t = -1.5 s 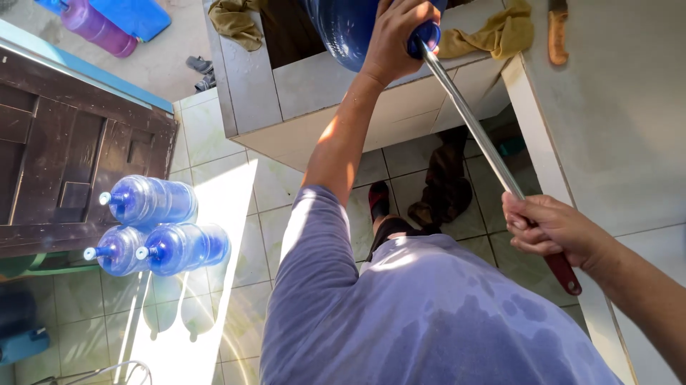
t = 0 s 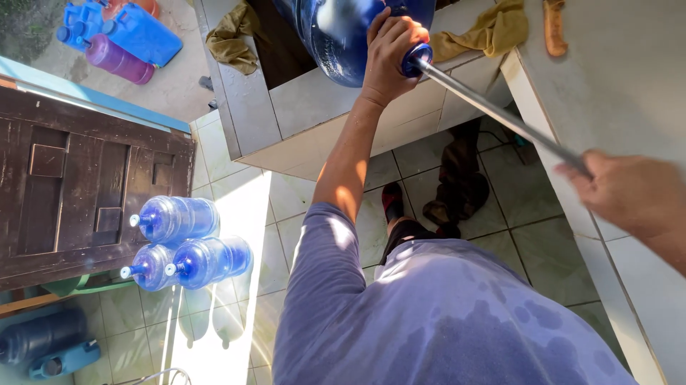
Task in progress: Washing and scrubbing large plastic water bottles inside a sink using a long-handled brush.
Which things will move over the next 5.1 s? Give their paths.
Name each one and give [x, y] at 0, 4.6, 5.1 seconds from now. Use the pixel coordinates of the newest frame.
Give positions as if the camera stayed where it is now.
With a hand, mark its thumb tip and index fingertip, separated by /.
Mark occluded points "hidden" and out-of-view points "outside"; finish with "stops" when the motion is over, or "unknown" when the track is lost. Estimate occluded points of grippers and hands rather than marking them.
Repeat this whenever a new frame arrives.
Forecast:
large blue plastic water bottle: [341, 32] [391, 29] [366, 55]
long metal brush with red handle: [509, 120] [493, 289] [453, 283]
left hand: [422, 59]/[424, 37] [450, 162]/[464, 133] [439, 171]/[440, 138]
right hand: [560, 172]/[592, 182] [464, 371]/outside [419, 349]/[406, 373]

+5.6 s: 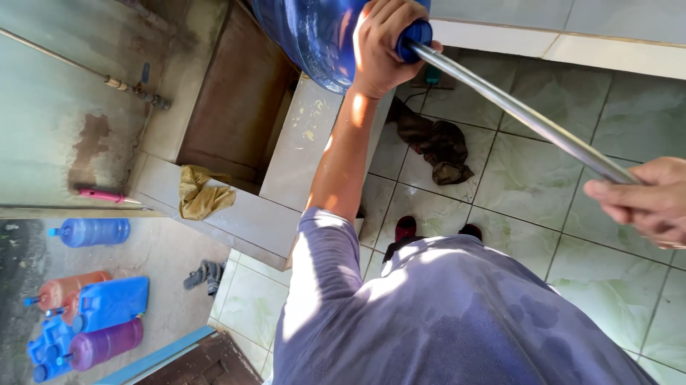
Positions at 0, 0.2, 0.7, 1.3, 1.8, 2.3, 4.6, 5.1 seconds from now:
large blue plastic water bottle: [316, 36] [322, 36] [325, 3] [332, 9] [340, 9] [340, 3] [254, 116] [258, 141]
long metal brush with red handle: [536, 120] [560, 84] [527, 138] [507, 183] [507, 180] [514, 181] [195, 87] [195, 89]
left hand: [439, 38]/[420, 17] [440, 64]/[427, 32] [422, 74]/[444, 42] [436, 86]/[429, 68] [438, 82]/[428, 66] [441, 84]/[432, 66] [249, 79]/[229, 76] [218, 76]/[194, 72]
right hand: [606, 187]/[637, 212] [575, 199]/[601, 220] [577, 194]/[613, 203] [524, 208]/[549, 226] [521, 215]/[543, 237] [517, 226]/[537, 253] [221, 82]/[213, 84] [210, 77]/[184, 48]

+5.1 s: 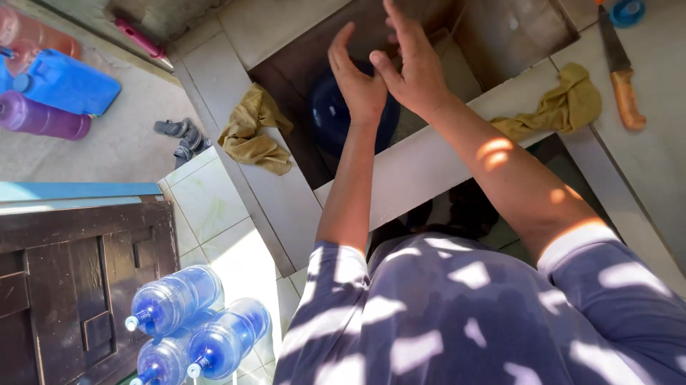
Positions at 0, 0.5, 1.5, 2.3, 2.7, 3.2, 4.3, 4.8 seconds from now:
left hand: [381, 54]/[360, 29] [613, 118]/[635, 59] outside outside outside unknown
right hand: [376, 62]/[384, 12] [594, 122]/[684, 95] outside outside outside unknown

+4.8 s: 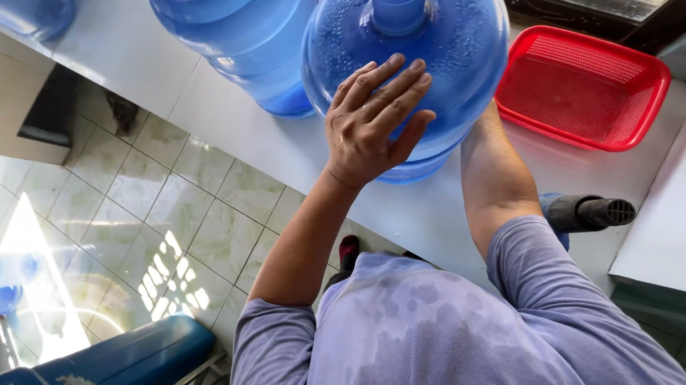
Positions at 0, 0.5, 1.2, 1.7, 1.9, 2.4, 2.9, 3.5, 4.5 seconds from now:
left hand: [432, 107]/[428, 78] [437, 110]/[430, 78] [434, 109]/[427, 78] [433, 112]/[425, 81] [432, 111]/[424, 79] [432, 116]/[424, 85] [426, 116]/[418, 85] [394, 143]/[387, 83] outside
right hand: [429, 32]/[416, 37] [426, 55]/[411, 59] [467, 53]/[450, 54] [491, 53]/[473, 51] [500, 60]/[482, 56] [467, 20]/[452, 15] [474, 37]/[460, 26] [477, 126]/[510, 77] [22, 179]/[15, 126]

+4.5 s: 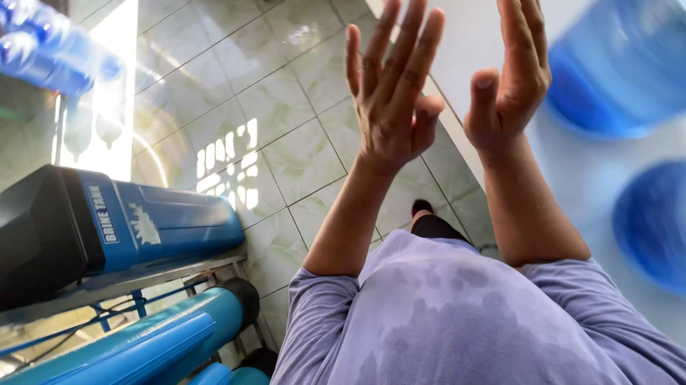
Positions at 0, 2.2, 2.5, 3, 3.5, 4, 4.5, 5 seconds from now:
left hand: [436, 95]/[431, 13] outside outside outside outside outside outside outside

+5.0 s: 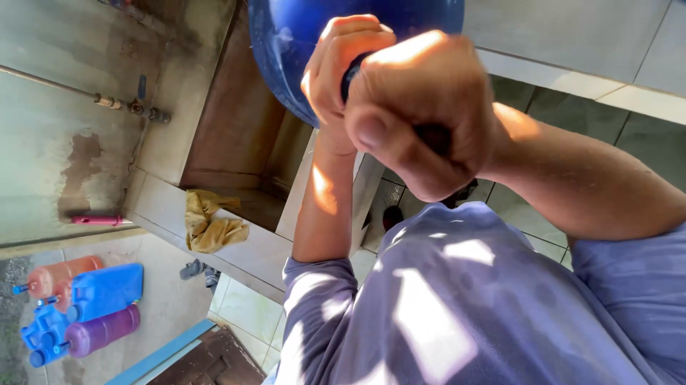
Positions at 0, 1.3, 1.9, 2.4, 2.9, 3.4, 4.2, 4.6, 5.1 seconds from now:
large blue plastic water bottle: [322, 43] [335, 30] [331, 39] [342, 22] [332, 33] outside [346, 39] [283, 53] [289, 110]
long metal brush with red handle: [431, 137] [428, 115] [437, 114] [444, 113] [411, 136] [397, 98] [438, 67] [437, 116] [437, 140]
left hand: [411, 78]/[383, 37] [407, 106]/[387, 65] [393, 125]/[381, 82] [396, 110]/[382, 72] [399, 106]/[385, 71] [383, 91]/[366, 48] [440, 81]/[427, 39] [412, 53]/[411, 3] [395, 141]/[401, 122]
right hand: [370, 121]/[394, 143] [413, 101]/[405, 130] [356, 114]/[368, 152] [348, 101]/[365, 140] [294, 113]/[338, 136] [309, 85]/[341, 110] [510, 147]/[533, 134] unknown

